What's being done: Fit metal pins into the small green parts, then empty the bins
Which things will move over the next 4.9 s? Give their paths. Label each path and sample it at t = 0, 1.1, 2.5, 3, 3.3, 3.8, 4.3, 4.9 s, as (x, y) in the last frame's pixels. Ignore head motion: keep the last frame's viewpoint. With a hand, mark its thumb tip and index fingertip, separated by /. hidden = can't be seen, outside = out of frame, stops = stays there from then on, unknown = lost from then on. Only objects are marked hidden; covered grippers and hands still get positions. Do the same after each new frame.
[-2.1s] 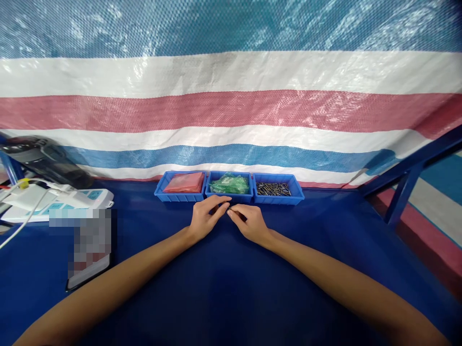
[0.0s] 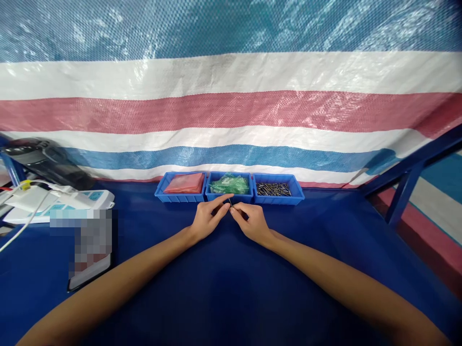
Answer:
left hand: (228, 204)/(232, 194) (228, 207)/(237, 198) (219, 201)/(222, 202) (223, 203)/(225, 206) (223, 203)/(225, 206) (222, 201)/(225, 196) (217, 197)/(219, 195) (227, 207)/(225, 208)
right hand: (232, 208)/(233, 217) (227, 220)/(228, 227) unknown

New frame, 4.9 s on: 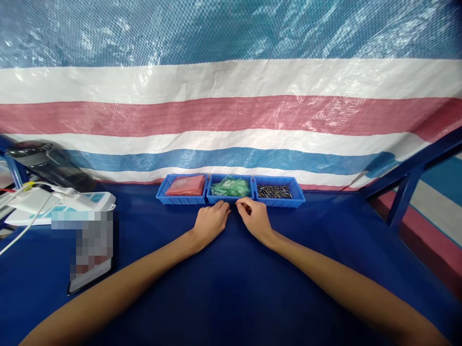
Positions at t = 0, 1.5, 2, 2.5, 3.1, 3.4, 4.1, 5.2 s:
left hand: (229, 210)/(226, 211) (230, 207)/(232, 205) (224, 203)/(228, 203) (228, 210)/(232, 202) (231, 209)/(230, 201) (229, 207)/(228, 203) stops
right hand: (239, 203)/(235, 206) (236, 207)/(234, 215) (232, 213)/(234, 221) (237, 208)/(233, 209) (237, 210)/(234, 209) (243, 204)/(241, 205) stops

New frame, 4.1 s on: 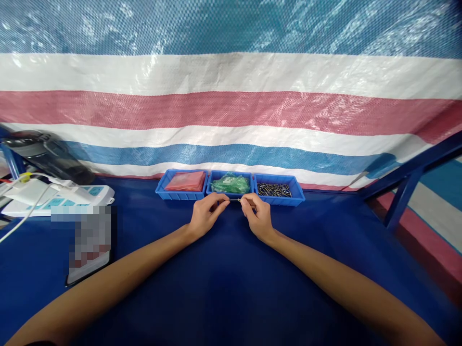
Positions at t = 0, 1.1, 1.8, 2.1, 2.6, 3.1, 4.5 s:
right hand: (242, 201)/(241, 204) (243, 202)/(240, 201) (242, 202)/(239, 200) (241, 203)/(238, 201) (242, 202)/(239, 209) (242, 202)/(239, 208) (239, 203)/(240, 214)

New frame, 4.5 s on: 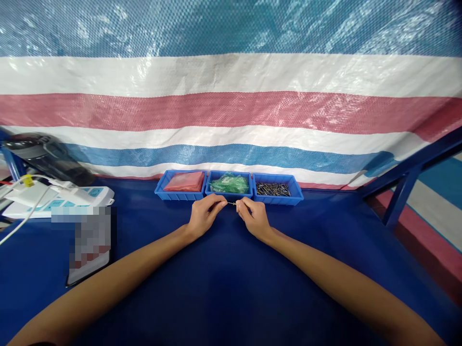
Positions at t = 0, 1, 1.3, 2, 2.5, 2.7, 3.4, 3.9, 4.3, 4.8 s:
left hand: (225, 202)/(226, 203) (228, 205)/(229, 206) (231, 209)/(233, 208) (227, 207)/(228, 208) (229, 207)/(230, 208) (231, 210)/(232, 209) (226, 207)/(228, 208) stops
right hand: (237, 202)/(238, 214) (234, 205)/(231, 211) (236, 204)/(234, 213) (233, 206)/(231, 212) (236, 205)/(233, 209) (237, 205)/(235, 208) (231, 210)/(228, 215) (237, 207)/(234, 212) (236, 206)/(233, 209) (231, 208)/(228, 211)

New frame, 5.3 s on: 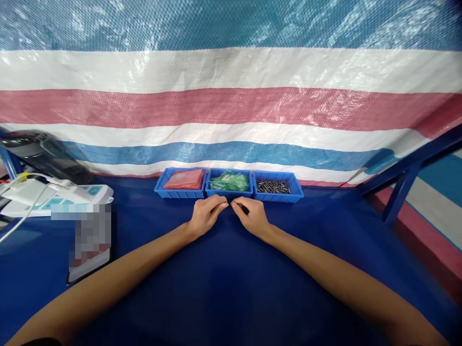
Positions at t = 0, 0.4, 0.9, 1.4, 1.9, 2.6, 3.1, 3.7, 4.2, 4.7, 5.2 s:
right hand: (233, 203)/(231, 208) (237, 203)/(231, 198) (234, 206)/(229, 207) (237, 203)/(232, 207) (235, 204)/(233, 210) (236, 204)/(239, 218) (233, 206)/(243, 220) (233, 206)/(235, 214) (231, 208)/(236, 219) stops

